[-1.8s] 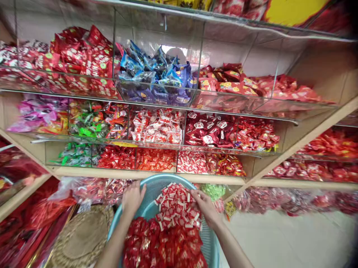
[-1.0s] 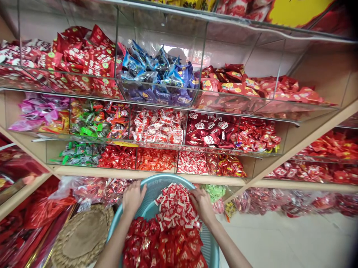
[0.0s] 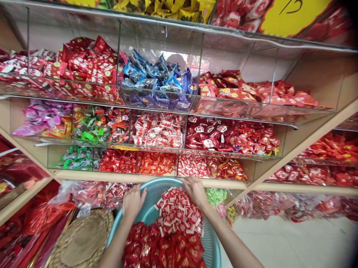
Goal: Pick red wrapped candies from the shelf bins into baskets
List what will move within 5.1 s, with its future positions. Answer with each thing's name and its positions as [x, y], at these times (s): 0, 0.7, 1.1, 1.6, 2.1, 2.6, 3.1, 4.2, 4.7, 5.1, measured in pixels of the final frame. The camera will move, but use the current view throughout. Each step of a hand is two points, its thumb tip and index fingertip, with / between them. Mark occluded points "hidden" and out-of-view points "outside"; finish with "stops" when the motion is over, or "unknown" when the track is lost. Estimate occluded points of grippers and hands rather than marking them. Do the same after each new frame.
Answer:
handful of red-and-white candies: hidden hidden hidden [197, 167] [196, 168] [202, 167] [200, 166] [199, 201] [195, 205] [193, 206]
right hand: [185, 182]/[183, 181] [192, 163]/[197, 159] [192, 167]/[195, 163] [192, 168]/[193, 162] [194, 168]/[193, 164] [202, 159]/[203, 161] [201, 162]/[201, 161] [196, 195]/[196, 195] [193, 205]/[195, 208] [189, 202]/[194, 207]

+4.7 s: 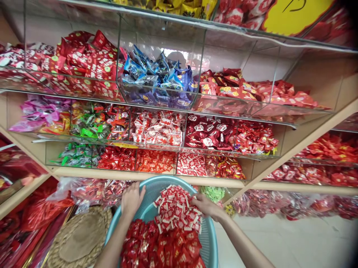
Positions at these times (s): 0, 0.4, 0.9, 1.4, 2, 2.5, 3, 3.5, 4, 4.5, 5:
right hand: [191, 202]/[193, 205] [187, 200]/[192, 205] [189, 200]/[190, 200] [197, 195]/[194, 191] [189, 206]/[187, 201] [189, 215]/[183, 205] [191, 217]/[184, 199] [196, 202]/[193, 197] [194, 199]/[192, 195] [187, 200]/[185, 198] [189, 213]/[185, 212]

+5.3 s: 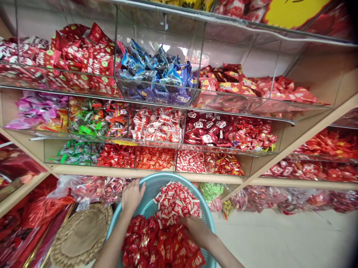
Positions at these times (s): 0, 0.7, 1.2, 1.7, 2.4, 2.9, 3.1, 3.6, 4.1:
right hand: [189, 230]/[181, 229] [180, 202]/[180, 205] [176, 197]/[175, 201] [174, 195]/[172, 200] [172, 196]/[170, 201] [180, 189]/[175, 190] [182, 195]/[177, 188] [182, 204]/[166, 193] [183, 202]/[167, 190]

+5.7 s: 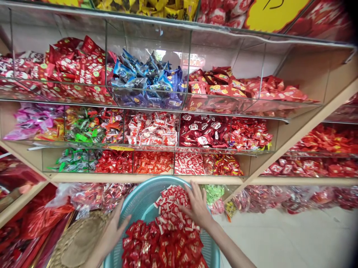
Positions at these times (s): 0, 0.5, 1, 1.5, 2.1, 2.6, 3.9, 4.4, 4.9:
teal plastic basket: [162, 231] [165, 233] [161, 234] [162, 221] [161, 221] [162, 221] [162, 221] [164, 233] [164, 237]
handful of orange-red candies: hidden hidden hidden hidden hidden [163, 162] hidden [186, 210] [193, 240]
left hand: [128, 215]/[122, 198] [122, 232]/[114, 218] [143, 186]/[140, 184] stops
right hand: [181, 205]/[185, 184] [196, 191]/[197, 184] [186, 187]/[186, 188] [157, 164]/[158, 155] [158, 166]/[160, 155] [159, 170]/[160, 156] unknown

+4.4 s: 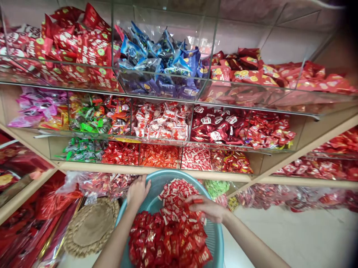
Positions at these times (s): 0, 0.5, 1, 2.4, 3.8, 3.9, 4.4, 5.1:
handful of orange-red candies: [195, 206] [202, 236] [202, 248] [201, 243] [204, 233] [204, 233] hidden hidden
right hand: [190, 208]/[185, 203] [204, 258]/[191, 238] outside/[192, 251] [206, 255]/[193, 247] [205, 225]/[200, 225] [205, 224]/[200, 225] [210, 215]/[205, 208] [209, 231]/[208, 235]

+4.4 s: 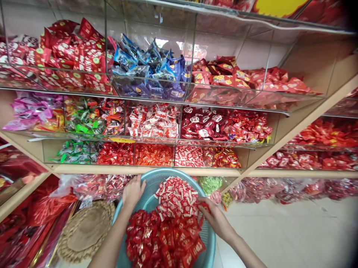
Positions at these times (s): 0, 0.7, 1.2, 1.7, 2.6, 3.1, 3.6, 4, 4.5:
teal plastic basket: [163, 224] [164, 224] [164, 223] [163, 223] [165, 216] [163, 212] stops
right hand: [201, 206]/[197, 201] [200, 220]/[199, 225] [201, 213]/[200, 215] [201, 218]/[197, 218] [169, 185]/[167, 180] [148, 160]/[161, 153] [149, 165]/[158, 157] [159, 164]/[161, 158] [159, 154]/[160, 152]

